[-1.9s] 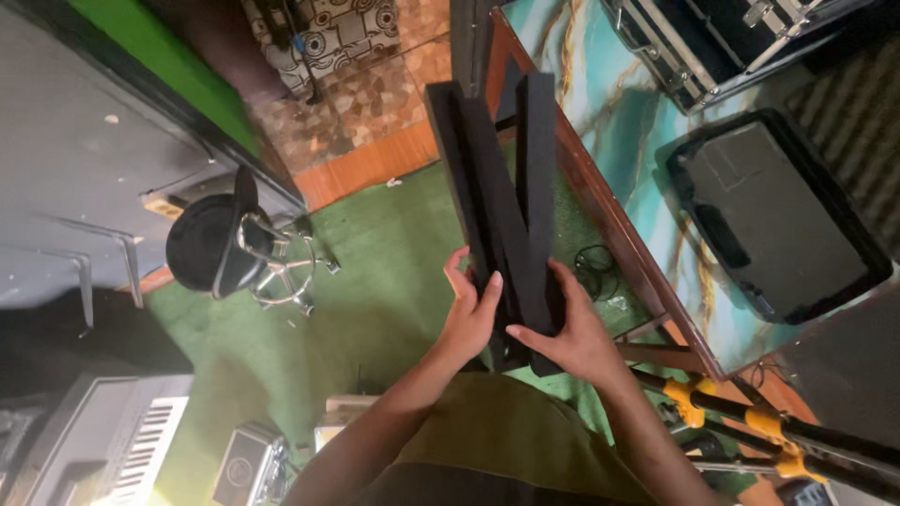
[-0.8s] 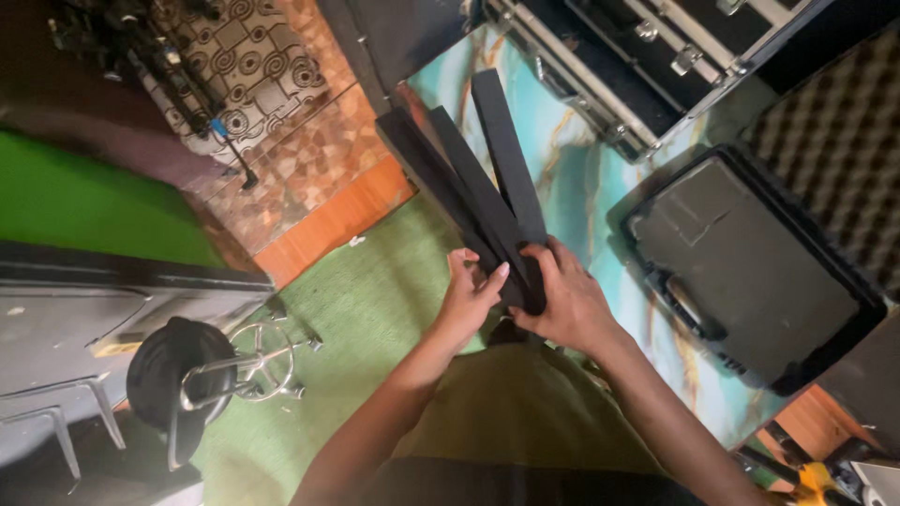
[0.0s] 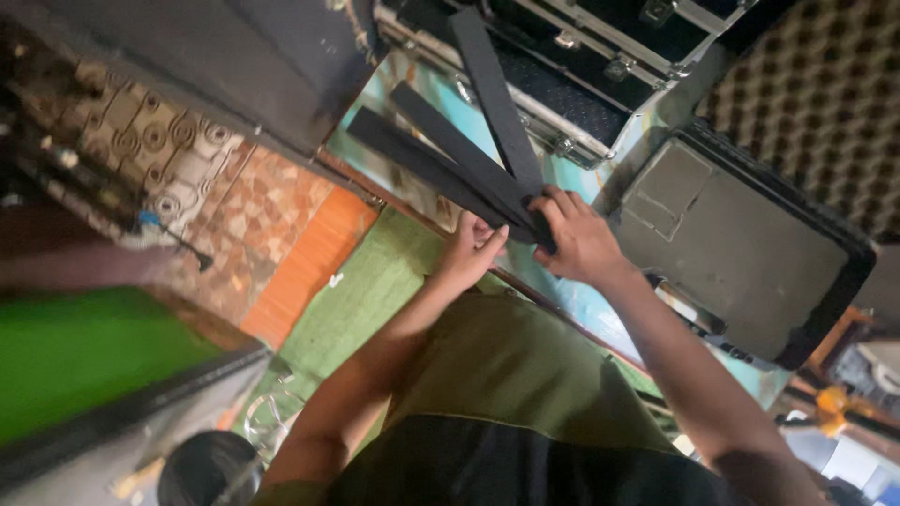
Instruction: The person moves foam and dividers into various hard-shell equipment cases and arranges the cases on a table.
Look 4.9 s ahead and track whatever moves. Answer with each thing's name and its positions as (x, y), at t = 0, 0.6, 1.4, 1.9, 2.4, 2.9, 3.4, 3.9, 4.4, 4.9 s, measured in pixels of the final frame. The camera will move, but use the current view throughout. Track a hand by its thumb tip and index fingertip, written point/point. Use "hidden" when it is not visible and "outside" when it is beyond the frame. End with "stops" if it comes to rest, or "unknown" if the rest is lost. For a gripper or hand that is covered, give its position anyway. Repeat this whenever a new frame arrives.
bundle of black foam strips: (468, 157) (493, 145) (505, 151) (502, 149) (508, 158) (508, 158) (508, 158) (508, 158) hidden hidden
left hand: (505, 233)/(484, 228) (440, 166)/(481, 102) (449, 162)/(482, 105) (443, 161)/(466, 91) (446, 96)/(449, 10) (518, 50)/outside (702, 201)/(788, 132) outside outside outside
right hand: (539, 254)/(534, 206) (534, 207)/(526, 166) (534, 215)/(560, 159) (530, 217)/(571, 163) (582, 204)/(642, 169) (646, 205)/(715, 175) (743, 396)/(839, 413) outside outside outside

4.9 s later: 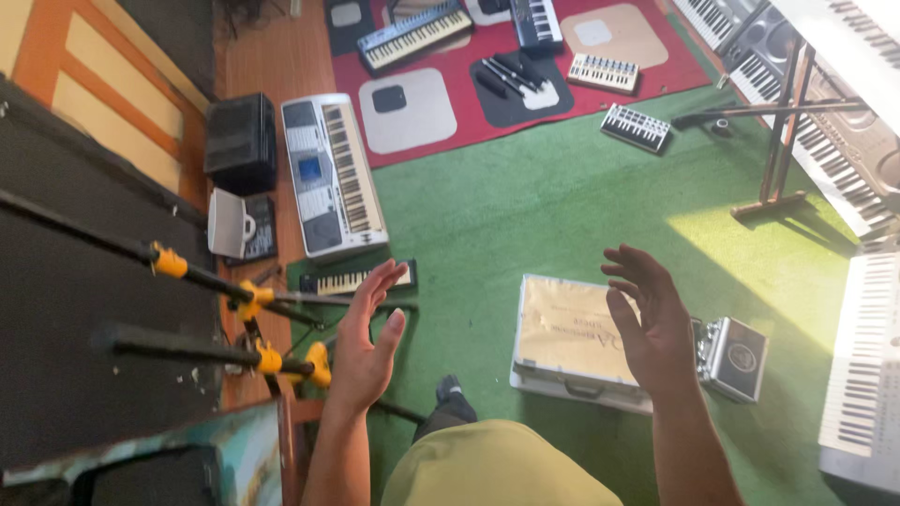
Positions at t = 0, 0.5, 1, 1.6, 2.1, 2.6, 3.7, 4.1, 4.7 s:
left hand: (402, 311)/(390, 262) (368, 183)/(362, 154) (406, 75)/(395, 53) outside outside outside outside outside outside
right hand: (610, 294)/(626, 249) (536, 183)/(548, 149) (552, 86)/(561, 60) outside outside outside outside outside outside

